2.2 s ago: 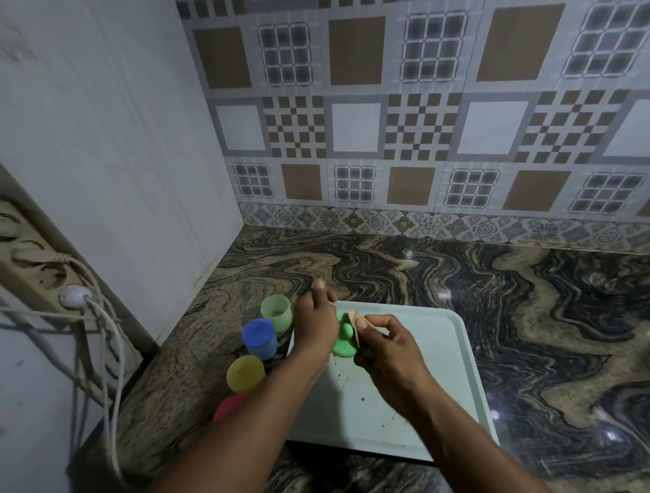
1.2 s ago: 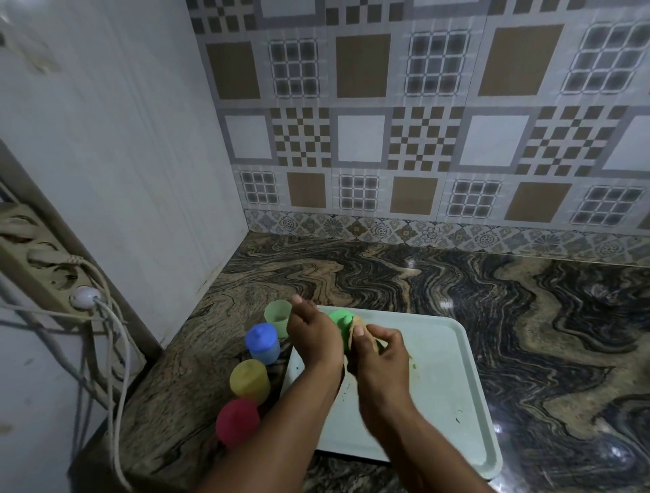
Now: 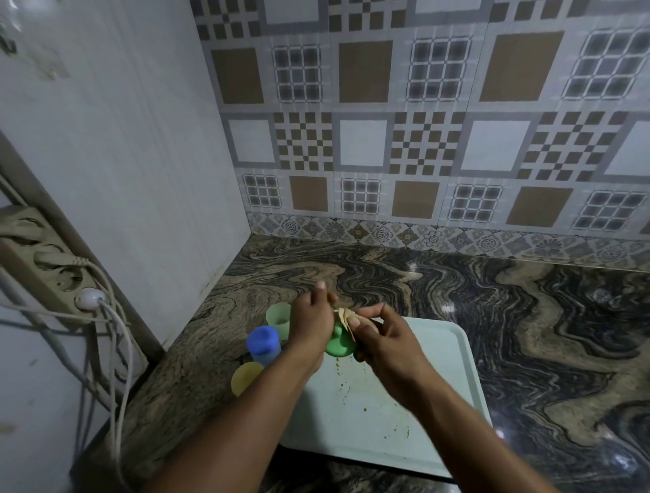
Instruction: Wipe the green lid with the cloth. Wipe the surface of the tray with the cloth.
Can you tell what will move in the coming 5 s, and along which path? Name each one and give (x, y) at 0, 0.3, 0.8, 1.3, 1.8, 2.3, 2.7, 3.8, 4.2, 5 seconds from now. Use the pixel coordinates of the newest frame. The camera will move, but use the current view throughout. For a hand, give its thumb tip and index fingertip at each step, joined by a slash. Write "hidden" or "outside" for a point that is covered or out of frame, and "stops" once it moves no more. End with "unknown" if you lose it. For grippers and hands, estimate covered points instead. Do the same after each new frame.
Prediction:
green lid: (340, 341) (352, 331) (353, 349) (355, 316) (348, 336) (303, 311) (280, 303) (286, 308) (281, 311) (281, 311)
yellow-brown cloth: (346, 319) (361, 316) (358, 329) (382, 340) (361, 328) (357, 312) (319, 306) (335, 334) (353, 361) (393, 386)
left hand: (320, 278)/(336, 304) (329, 291)/(343, 307) (346, 328)/(352, 326) (338, 311)/(341, 300) (343, 333)/(342, 320) (298, 311)/(294, 308) (280, 300)/(275, 299) (289, 307)/(276, 295) (311, 357)/(308, 339) (303, 410)/(295, 382)
right hand: (351, 322)/(356, 323) (368, 321)/(372, 323) (360, 324)/(364, 324) (389, 323)/(377, 322) (368, 321)/(368, 326) (369, 300)/(366, 306) (328, 291)/(328, 298) (343, 323)/(321, 330) (367, 372)/(345, 356) (406, 395)/(394, 389)

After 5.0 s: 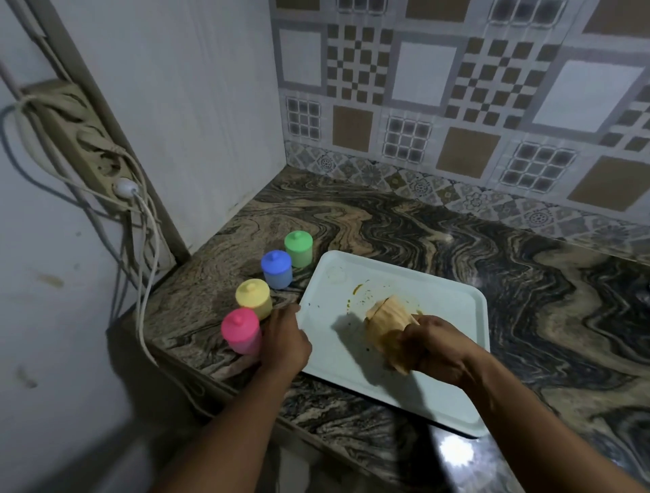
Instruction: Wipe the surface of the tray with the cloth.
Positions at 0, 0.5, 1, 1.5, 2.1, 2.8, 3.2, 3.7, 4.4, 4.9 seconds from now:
yellow-brown cloth: (389, 329) (383, 308) (373, 297) (330, 270) (369, 250) (316, 287) (346, 258) (339, 340) (365, 370) (400, 349)
left hand: (301, 332)/(299, 307) (302, 323)/(299, 310) (301, 324)/(298, 308) (298, 324)/(297, 307) (295, 323)/(297, 306) (291, 319)/(298, 318) (292, 318)/(298, 317) (295, 317)/(298, 316) (333, 330)/(314, 305) (331, 329)/(312, 306)
right hand: (400, 340)/(390, 333) (396, 317)/(386, 314) (375, 296)/(370, 293) (347, 279)/(340, 272) (379, 258)/(370, 256) (329, 304)/(319, 301) (363, 271)/(351, 269) (351, 345)/(339, 337) (379, 378)/(366, 362) (400, 389)/(389, 372)

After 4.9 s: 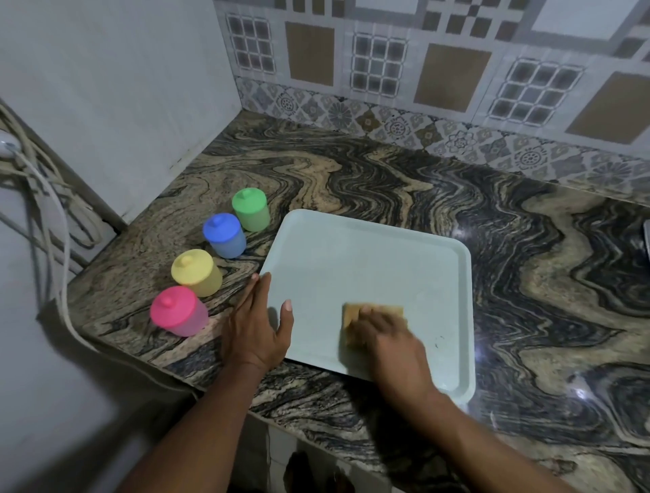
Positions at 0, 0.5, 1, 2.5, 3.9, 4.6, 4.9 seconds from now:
yellow-brown cloth: (368, 318) (407, 254) (435, 259) (390, 317) (294, 318) (283, 296) (331, 299)
left hand: (287, 302)/(269, 276) (308, 303)/(281, 275) (314, 302)/(280, 276) (299, 304)/(283, 281) (277, 274)/(271, 272) (274, 272)/(271, 273) (268, 273)/(272, 274)
right hand: (367, 362)/(355, 344) (417, 271)/(409, 265) (463, 275)/(439, 260) (400, 337)/(390, 327) (295, 351)/(286, 340) (291, 317)/(282, 304) (352, 305)/(332, 290)

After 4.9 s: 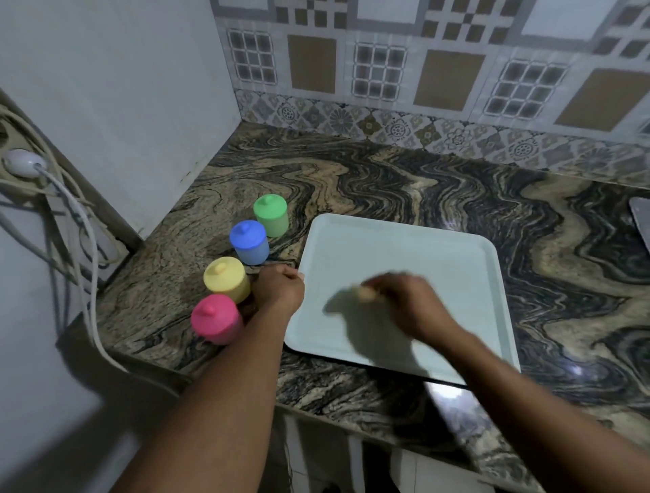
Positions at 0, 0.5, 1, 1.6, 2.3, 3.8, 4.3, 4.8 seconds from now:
yellow-brown cloth: (366, 294) (382, 363) (442, 303) (469, 264) (453, 337) (387, 303) (344, 351) (317, 287)
left hand: (295, 276)/(300, 277) (294, 277)/(300, 284) (406, 297)/(389, 263) (407, 296)/(389, 261) (404, 296)/(388, 263) (297, 297)/(290, 295) (289, 302)/(291, 303) (290, 302)/(290, 305)
right hand: (387, 298)/(365, 285) (410, 380)/(377, 357) (452, 324)/(440, 313) (474, 280)/(467, 272) (458, 355)/(445, 345) (412, 310)/(394, 295) (373, 352)/(349, 338) (322, 313)/(308, 299)

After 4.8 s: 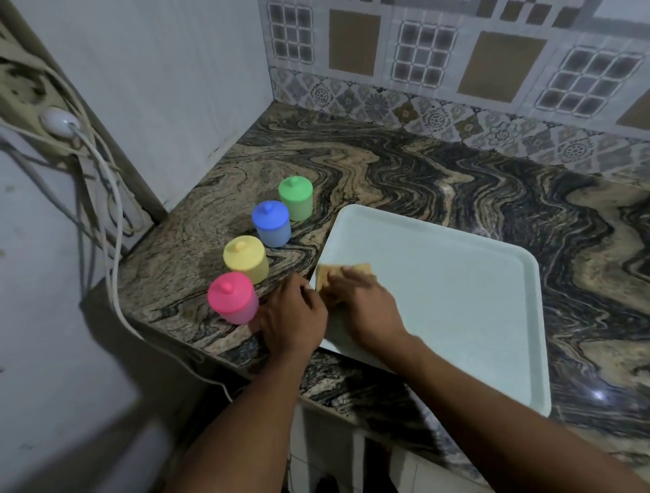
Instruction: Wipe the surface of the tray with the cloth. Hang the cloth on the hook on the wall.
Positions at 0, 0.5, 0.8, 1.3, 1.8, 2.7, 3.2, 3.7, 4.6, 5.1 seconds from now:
yellow-brown cloth: (337, 275) (392, 281) (381, 258) (301, 213) (289, 136) (233, 118) outside outside outside outside
left hand: (307, 288)/(307, 292) (326, 273)/(325, 274) (349, 233)/(350, 234) (290, 140)/(293, 136) (293, 52)/(279, 46) (204, 73)/(200, 78) outside outside outside outside
right hand: (339, 303)/(327, 288) (409, 271)/(399, 270) (405, 239)/(387, 245) (327, 174)/(334, 169) (316, 68)/(299, 112) (237, 65)/(230, 93) outside outside outside outside

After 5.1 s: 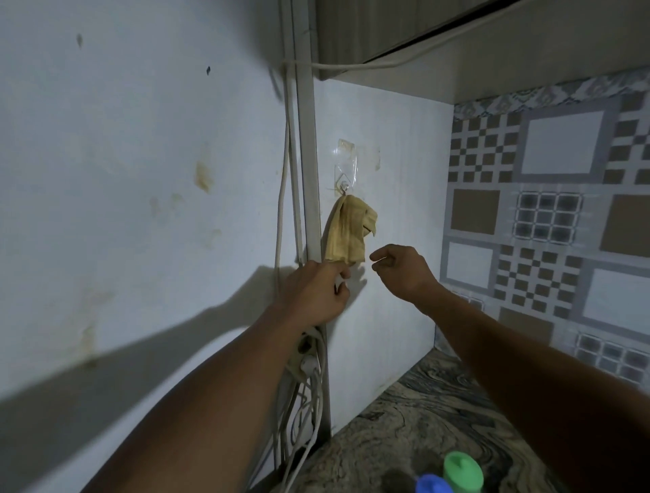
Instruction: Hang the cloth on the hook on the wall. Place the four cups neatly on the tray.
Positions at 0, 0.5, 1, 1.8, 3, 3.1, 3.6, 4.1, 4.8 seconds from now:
green lid: (463, 470) (463, 470) (463, 470) (463, 470) (463, 470) (463, 470) (460, 472) (597, 474) outside
green cup: (464, 485) (464, 485) (464, 485) (464, 485) (464, 485) (464, 485) (459, 492) outside outside
blue lidded cup: (433, 485) (433, 485) (433, 485) (433, 485) (433, 485) (433, 485) outside (534, 464) outside
left hand: (347, 284)/(350, 272) (371, 451)/(367, 415) outside outside/(479, 472) outside/(486, 420) outside/(456, 432) outside/(432, 485) outside/(522, 450) outside
right hand: (384, 265)/(371, 260) (402, 459)/(387, 447) outside outside/(559, 479) (523, 480)/(521, 438) (491, 485)/(489, 436) outside/(460, 451) outside/(586, 447) outside

